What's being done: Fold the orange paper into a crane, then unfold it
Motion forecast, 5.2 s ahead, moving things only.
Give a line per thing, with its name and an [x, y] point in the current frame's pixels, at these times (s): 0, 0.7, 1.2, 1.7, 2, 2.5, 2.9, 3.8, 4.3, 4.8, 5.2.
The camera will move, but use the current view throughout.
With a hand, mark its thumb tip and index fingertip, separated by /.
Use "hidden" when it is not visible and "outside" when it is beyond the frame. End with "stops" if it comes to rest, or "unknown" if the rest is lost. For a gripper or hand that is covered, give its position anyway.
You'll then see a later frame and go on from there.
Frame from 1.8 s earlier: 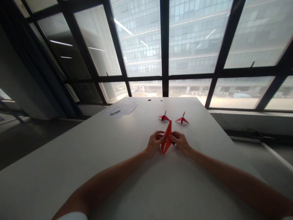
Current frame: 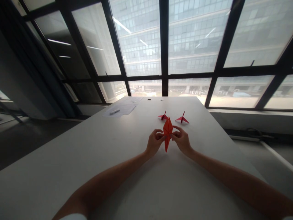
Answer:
left hand: [167, 136]/[163, 132] [167, 136]/[165, 136] [167, 136]/[167, 136] [167, 135]/[167, 136] [167, 135]/[166, 135] [166, 134]/[163, 132] [166, 134]/[165, 135] [167, 136]/[165, 137] stops
right hand: [170, 134]/[171, 128] [169, 134]/[171, 134] [169, 134]/[169, 135] [170, 134]/[170, 136] [169, 134]/[169, 136] [168, 135]/[168, 136] [168, 135]/[168, 136] [168, 136]/[170, 140] [167, 136]/[168, 138] stops

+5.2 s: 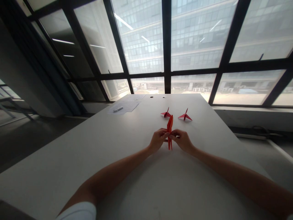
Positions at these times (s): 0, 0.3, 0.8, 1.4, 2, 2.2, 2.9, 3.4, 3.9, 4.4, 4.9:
right hand: [170, 135]/[170, 136] [172, 133]/[171, 134] [173, 130]/[174, 131] [171, 133]/[173, 135] [171, 134]/[172, 135] [171, 135]/[173, 136] [172, 131]/[172, 132] [174, 129]/[174, 132] [174, 129]/[174, 132] [172, 130]/[174, 131] [174, 130]/[172, 132]

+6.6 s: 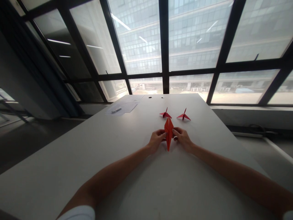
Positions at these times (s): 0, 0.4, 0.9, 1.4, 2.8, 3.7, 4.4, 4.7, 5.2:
right hand: [172, 130]/[171, 130] [172, 130]/[171, 130] [172, 130]/[171, 130] [172, 130]/[171, 129] [172, 131]/[173, 132] [172, 130]/[170, 130] [171, 132]/[173, 131] [171, 134]/[172, 136] [171, 134]/[170, 136]

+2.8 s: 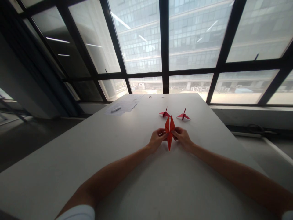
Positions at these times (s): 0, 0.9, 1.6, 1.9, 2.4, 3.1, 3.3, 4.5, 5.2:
partly folded orange origami paper: [170, 131] [169, 131] [168, 131] [169, 133] [168, 132] [168, 131] [167, 131] [164, 128] [167, 130]
right hand: [171, 131]/[172, 132] [172, 130]/[170, 130] [170, 132]/[173, 131] [171, 133]/[172, 136] [170, 133]/[170, 135] [171, 135]/[171, 135] [169, 136]/[171, 138] [169, 134]/[168, 136] [169, 134]/[170, 133]

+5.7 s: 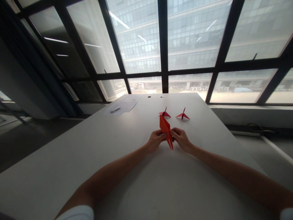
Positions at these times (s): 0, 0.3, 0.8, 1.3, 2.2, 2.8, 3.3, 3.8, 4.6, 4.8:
left hand: [168, 134]/[171, 133] [169, 135]/[170, 134] [167, 132]/[167, 131] [165, 130]/[166, 130] [167, 133]/[168, 133] [168, 133]/[168, 133] [168, 133]/[168, 133] [165, 130]/[165, 130] [170, 134]/[168, 131] [168, 133]/[170, 132]
right hand: [170, 131]/[170, 134] [169, 132]/[171, 136] [169, 133]/[170, 132] [169, 139]/[165, 132] [171, 133]/[170, 134] [173, 132]/[172, 133] [172, 133]/[171, 133] [169, 138]/[166, 135] [169, 132]/[168, 134] [169, 132]/[169, 131]

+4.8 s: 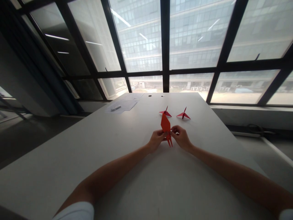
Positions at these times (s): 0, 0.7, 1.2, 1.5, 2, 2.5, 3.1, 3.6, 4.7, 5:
partly folded orange origami paper: [166, 128] [167, 131] [167, 135] [168, 135] [167, 132] [169, 133] [168, 133] [169, 129] [170, 135] [170, 136]
left hand: [169, 132]/[171, 132] [168, 131]/[162, 123] [166, 130]/[165, 129] [168, 132]/[169, 131] [166, 130]/[165, 127] [168, 132]/[169, 131] [168, 135]/[172, 133] [164, 131]/[165, 125] [171, 137]/[172, 127] [172, 140]/[175, 137]
right hand: [170, 131]/[170, 131] [169, 131]/[169, 134] [170, 134]/[169, 138] [169, 134]/[169, 138] [169, 132]/[168, 133] [169, 132]/[168, 133] [170, 132]/[167, 132] [171, 129]/[169, 127] [171, 134]/[169, 124] [170, 134]/[168, 125]

